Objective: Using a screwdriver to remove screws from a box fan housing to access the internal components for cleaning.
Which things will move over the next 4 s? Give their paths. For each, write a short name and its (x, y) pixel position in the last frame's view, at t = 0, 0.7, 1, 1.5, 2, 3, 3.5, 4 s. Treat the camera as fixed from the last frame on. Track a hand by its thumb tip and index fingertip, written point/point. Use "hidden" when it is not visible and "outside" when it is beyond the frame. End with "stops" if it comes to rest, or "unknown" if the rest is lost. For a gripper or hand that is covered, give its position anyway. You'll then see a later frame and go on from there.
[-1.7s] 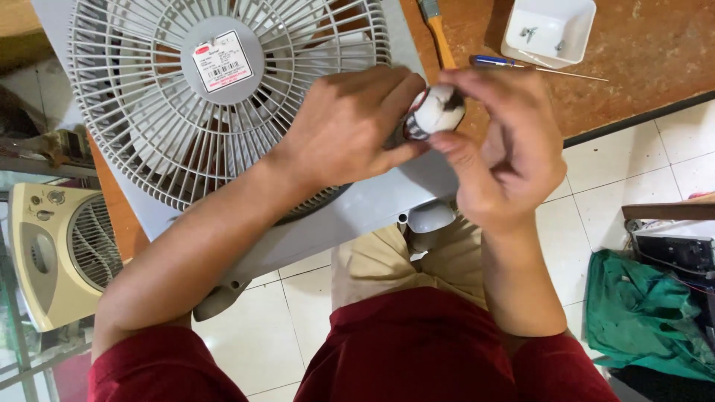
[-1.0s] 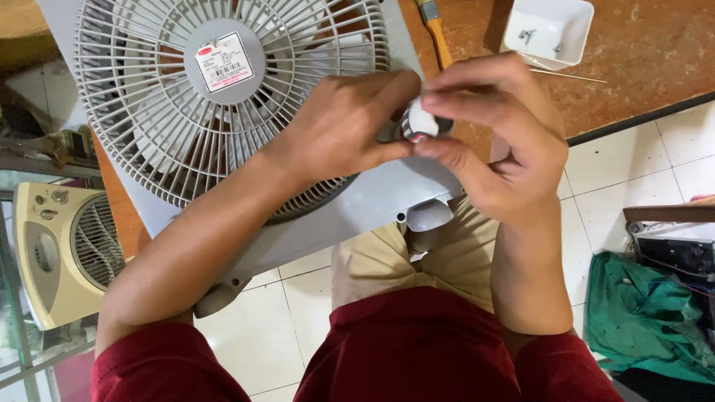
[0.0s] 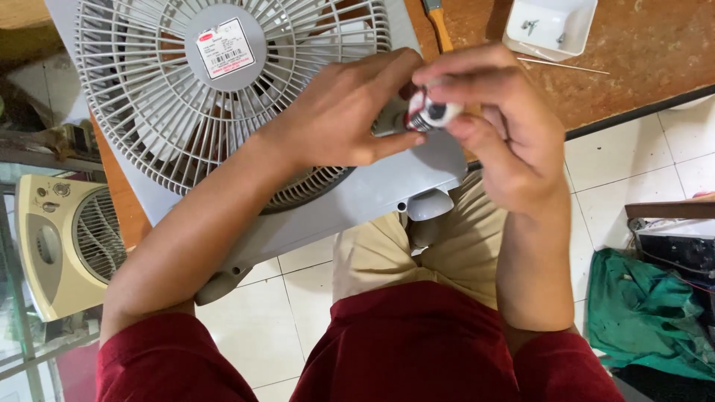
screwdriver with white, black and red handle: (426, 113) (436, 117) (434, 116) (426, 92) (425, 109) (438, 98) (442, 82) (453, 100)
left hand: (429, 136)/(420, 85) (425, 137)/(427, 85) (428, 142)/(413, 111) (432, 112)/(398, 93) (413, 128)/(410, 107) (387, 111)/(393, 97) (388, 110)/(397, 103) (390, 110)/(390, 105)
right hand: (455, 116)/(436, 90) (463, 134)/(482, 84) (463, 128)/(426, 102) (407, 116)/(440, 38) (435, 123)/(428, 77) (396, 66)/(422, 111) (399, 52)/(417, 109) (423, 51)/(439, 108)

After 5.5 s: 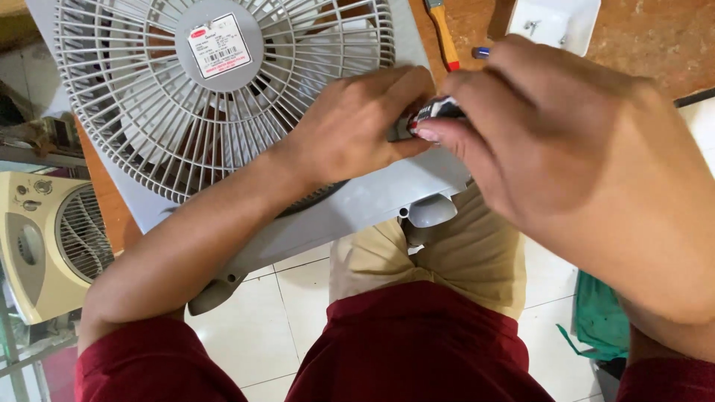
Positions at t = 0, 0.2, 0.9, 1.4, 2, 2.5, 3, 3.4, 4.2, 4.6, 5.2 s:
screwdriver with white, black and red handle: (428, 116) (433, 126) (433, 125) (443, 121) (448, 112) (443, 118) (448, 109) (444, 116) (442, 118) (440, 99) (445, 95)
left hand: (434, 136)/(423, 98) (421, 146)/(448, 95) (428, 141)/(435, 103) (430, 144)/(423, 113) (416, 146)/(418, 125) (403, 140)/(417, 120) (401, 129)/(438, 102) (393, 133)/(435, 104) (403, 142)/(428, 114) (409, 134)/(403, 128) (428, 128)/(428, 94)
right hand: (433, 116)/(486, 113) (478, 125)/(457, 113) (441, 164)/(430, 89) (447, 155)/(449, 66) (435, 125)/(517, 89) (424, 157)/(457, 78) (432, 126)/(495, 61) (423, 159)/(487, 59) (421, 151)/(459, 82) (501, 146)/(433, 135) (445, 117)/(447, 53)

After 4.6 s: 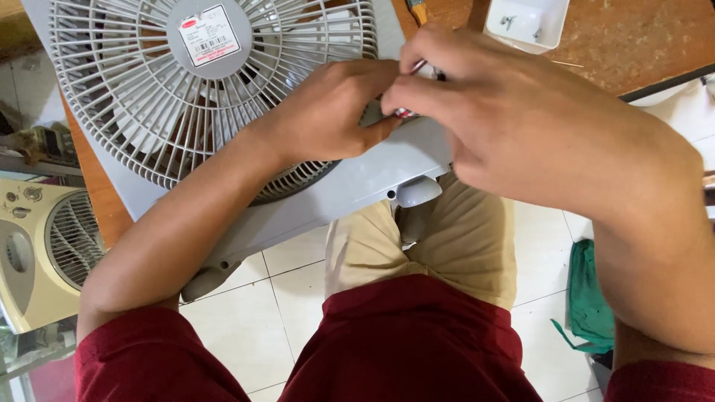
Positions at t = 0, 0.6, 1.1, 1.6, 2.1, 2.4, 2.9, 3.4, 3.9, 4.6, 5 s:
screwdriver with white, black and red handle: (416, 80) (419, 75) (417, 86) (410, 110) (409, 98) (415, 84) (422, 75) (414, 90) (409, 90) (420, 88) (420, 64)
left hand: (390, 118)/(385, 112) (408, 111)/(406, 78) (404, 114)/(404, 77) (402, 120)/(408, 84) (405, 118)/(404, 92) (405, 110)/(389, 88) (407, 114)/(404, 80) (406, 122)/(391, 95) (403, 115)/(385, 106) (396, 116)/(391, 93) (417, 103)/(396, 76)
right hand: (472, 119)/(408, 110) (419, 92)/(416, 29) (430, 80)/(425, 63) (437, 99)/(418, 86) (426, 96)/(399, 81) (391, 108)/(400, 39) (404, 93)/(404, 33) (415, 110)/(394, 58) (409, 102)/(375, 46) (404, 110)/(393, 53) (403, 99)/(416, 17)

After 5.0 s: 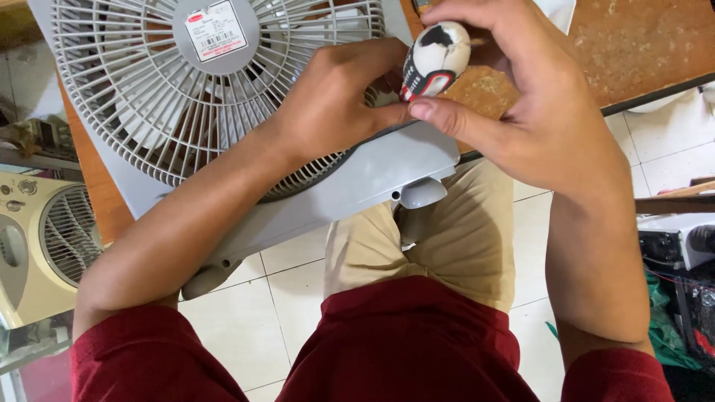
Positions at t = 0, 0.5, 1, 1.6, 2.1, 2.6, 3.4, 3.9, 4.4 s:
screwdriver with white, black and red handle: (431, 67) outside outside outside outside outside outside outside outside
left hand: (425, 106)/(405, 78) (372, 46)/outside (379, 53)/outside (376, 53)/outside (363, 22)/outside outside outside outside outside

